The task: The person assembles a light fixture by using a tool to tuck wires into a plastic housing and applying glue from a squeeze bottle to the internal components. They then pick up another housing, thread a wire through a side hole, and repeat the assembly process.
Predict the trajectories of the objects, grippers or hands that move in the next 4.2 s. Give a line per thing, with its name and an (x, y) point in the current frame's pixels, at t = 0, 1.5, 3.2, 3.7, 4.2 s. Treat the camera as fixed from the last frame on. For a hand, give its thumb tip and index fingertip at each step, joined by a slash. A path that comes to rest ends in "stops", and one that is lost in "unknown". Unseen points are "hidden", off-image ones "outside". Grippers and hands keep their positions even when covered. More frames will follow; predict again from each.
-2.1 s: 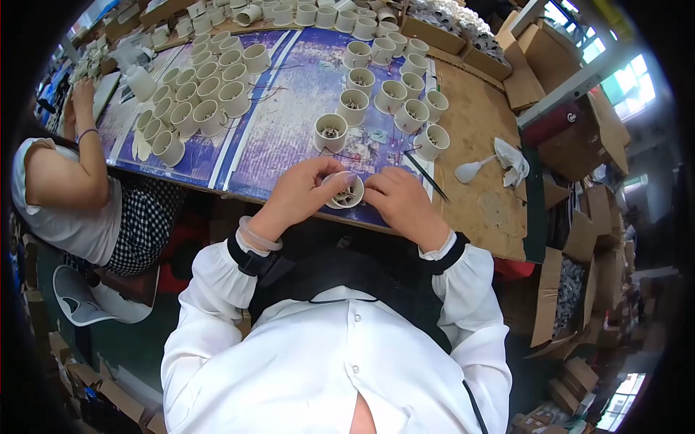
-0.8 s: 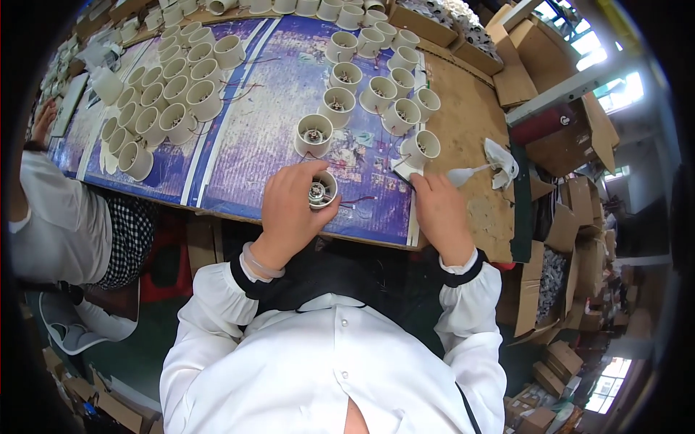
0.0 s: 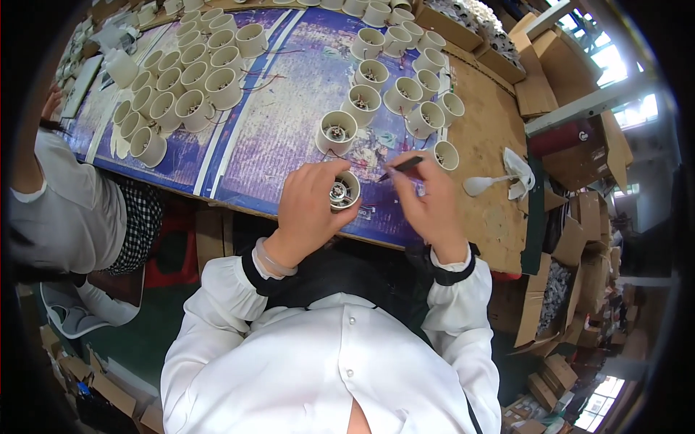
black tweezers: (401, 167) (390, 182) (380, 190) (387, 187) (392, 190)
right hand: (402, 174)/(399, 166) (368, 190)/(372, 182) (367, 192)/(372, 184) (368, 192)/(375, 183) (373, 193)/(376, 189)

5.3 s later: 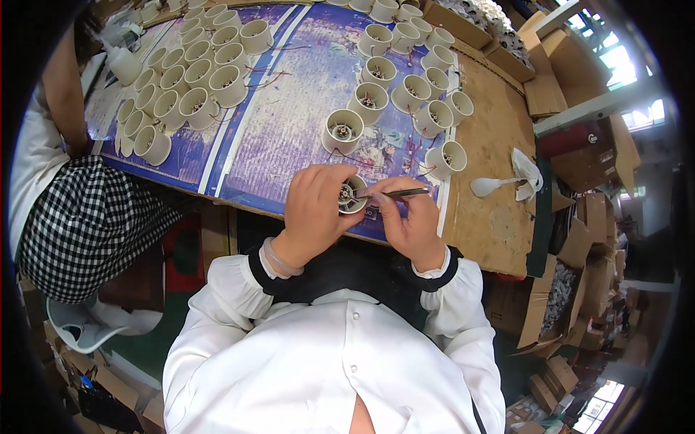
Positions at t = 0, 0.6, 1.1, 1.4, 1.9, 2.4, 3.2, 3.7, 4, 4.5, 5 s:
cream plastic cylindrical housing with wires: (350, 194) (348, 193) (349, 195) (351, 195) (345, 192) (299, 161) (290, 159) hidden hidden hidden (283, 152)
cream plastic cylindrical housing with wires: (342, 130) (342, 130) (342, 130) (342, 130) (342, 130) (342, 130) (342, 130) (342, 130) (337, 126) (328, 98) (350, 106)
black tweezers: (395, 193) (388, 196) (393, 198) (389, 197) (442, 193) (447, 180) (382, 126) (393, 125) (398, 127) (428, 131) (394, 153)
left hand: (355, 209)/(354, 172) (356, 207)/(354, 172) (355, 208)/(353, 173) (357, 207)/(354, 173) (357, 203)/(348, 171) (316, 175)/(305, 137) (308, 167)/(293, 120) (342, 150)/(345, 106) (344, 146)/(338, 103) (341, 103)/(334, 87) (356, 99)/(346, 84)
right hand: (377, 196)/(378, 193) (372, 197)/(374, 192) (374, 199)/(377, 193) (373, 202)/(376, 193) (418, 194)/(430, 183) (436, 178)/(441, 171) (375, 134)/(376, 125) (385, 131)/(387, 124) (390, 132)/(392, 124) (412, 132)/(411, 126) (378, 151)/(396, 123)

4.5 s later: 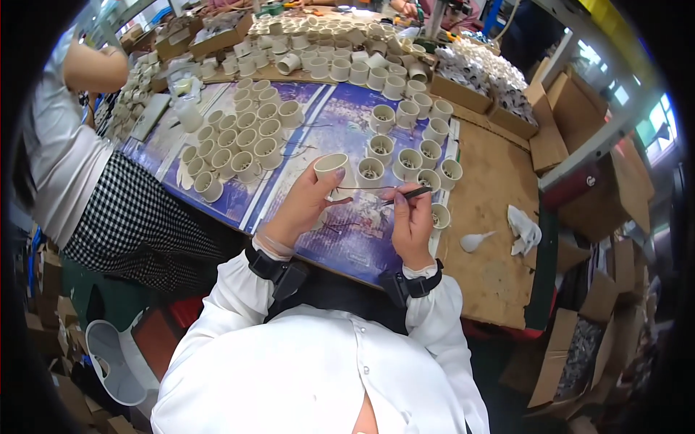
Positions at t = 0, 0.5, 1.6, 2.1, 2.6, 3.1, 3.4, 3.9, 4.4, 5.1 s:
cream plastic cylindrical housing with wires: (331, 171) (346, 178) (368, 194) (377, 202) (376, 200) (363, 190) (366, 185) (365, 183) (361, 185) (348, 178)
black tweezers: (408, 195) (377, 213) hidden (408, 202) (408, 203) (394, 208) (377, 216) (371, 221) (374, 221) (383, 231)
left hand: (341, 176)/(341, 162) (351, 173)/(350, 160) (355, 172)/(369, 182) (368, 178)/(379, 195) (363, 175)/(378, 183) (345, 168)/(372, 176) (343, 165)/(376, 169) (343, 166)/(369, 175) (347, 171)/(366, 174) (356, 194)/(343, 158)
right hand: (395, 197)/(394, 193) (367, 212)/(377, 190) (376, 199)/(380, 196) (391, 188)/(395, 186) (390, 189)/(394, 187) (386, 195)/(390, 190) (375, 199)/(382, 193) (375, 200)/(380, 191) (376, 205)/(379, 197) (370, 205)/(379, 197)

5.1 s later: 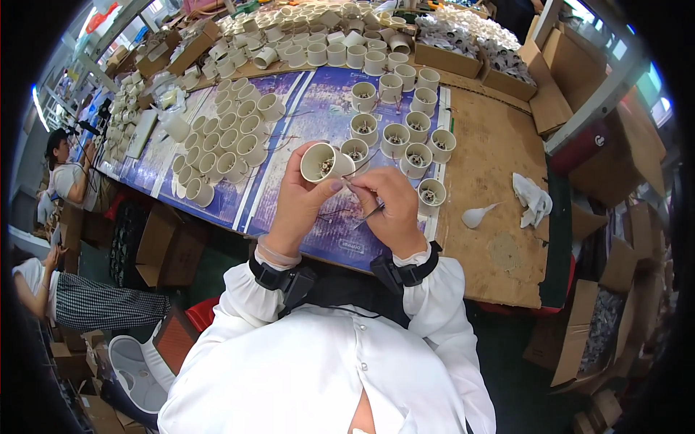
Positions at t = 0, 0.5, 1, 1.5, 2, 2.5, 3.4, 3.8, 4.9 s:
cream plastic cylindrical housing with wires: (325, 164) (328, 169) (324, 167) (324, 170) (316, 173) (326, 177) (327, 179) (329, 186) (382, 219)
black tweezers: (369, 215) (370, 214) (367, 215) (362, 217) (343, 226) (357, 237) (362, 246) (359, 255) (427, 244)
left hand: (337, 179)/(321, 143) (324, 172)/(329, 148) (338, 186)/(324, 147) (336, 189)/(323, 151) (323, 171)/(320, 153) (345, 191)/(333, 161) (351, 198)/(339, 166) (348, 199)/(338, 172) (387, 235)/(384, 205)
right hand: (353, 189)/(360, 180) (356, 186)/(360, 182) (354, 187)/(359, 179) (353, 187)/(356, 182) (350, 197)/(346, 190) (358, 210)/(352, 203) (360, 222)/(355, 222) (360, 234)/(357, 236) (413, 244)/(419, 224)

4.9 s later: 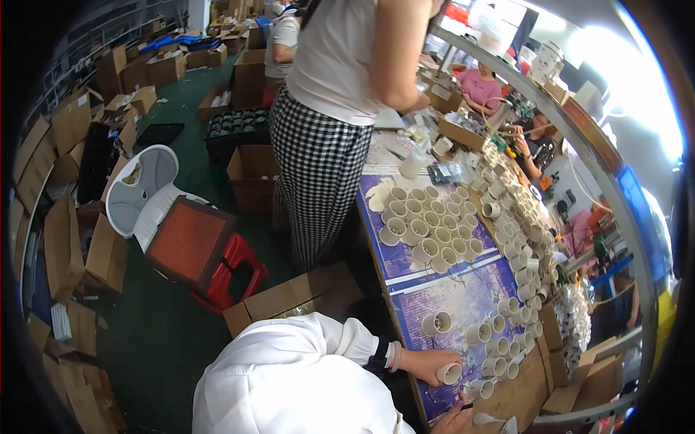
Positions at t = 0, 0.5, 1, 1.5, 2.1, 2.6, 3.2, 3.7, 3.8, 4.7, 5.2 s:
cream plastic cylindrical housing with wires: (448, 373) (449, 374) (436, 364) (435, 369) stops
black tweezers: (463, 408) (462, 404) (473, 410) (457, 393) (459, 390) (460, 387) (459, 388) stops
right hand: (459, 402)/(468, 395) (455, 401)/(461, 395) (464, 402)/(468, 401) (450, 387)/(457, 387) (451, 383)/(457, 383) stops

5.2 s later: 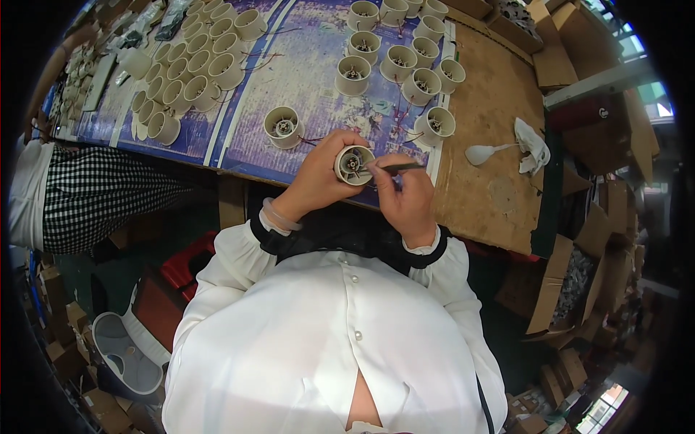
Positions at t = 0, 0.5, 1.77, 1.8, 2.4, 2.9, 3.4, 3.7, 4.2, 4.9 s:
cream plastic cylindrical housing with wires: (355, 166) (353, 164) (350, 160) (349, 160) (350, 161) (351, 162) (353, 162) (354, 162) (296, 178) (284, 145)
black tweezers: (392, 167) (399, 165) (404, 167) (402, 166) (393, 167) (398, 172) (394, 171) (433, 164) (431, 159) (356, 75)
left hand: (363, 182)/(363, 146) (364, 180)/(363, 147) (362, 178)/(358, 143) (362, 179)/(358, 143) (362, 180)/(359, 143) (362, 179)/(359, 145) (364, 181)/(362, 144) (365, 178)/(361, 143) (322, 186)/(297, 152) (297, 155)/(253, 128)
right hand: (375, 168)/(380, 162) (381, 167)/(382, 161) (382, 166)/(386, 163) (382, 166)/(387, 163) (375, 166)/(378, 163) (380, 170)/(385, 166) (376, 169)/(382, 164) (406, 164)/(416, 155) (416, 157)/(423, 151) (358, 91)/(364, 89)

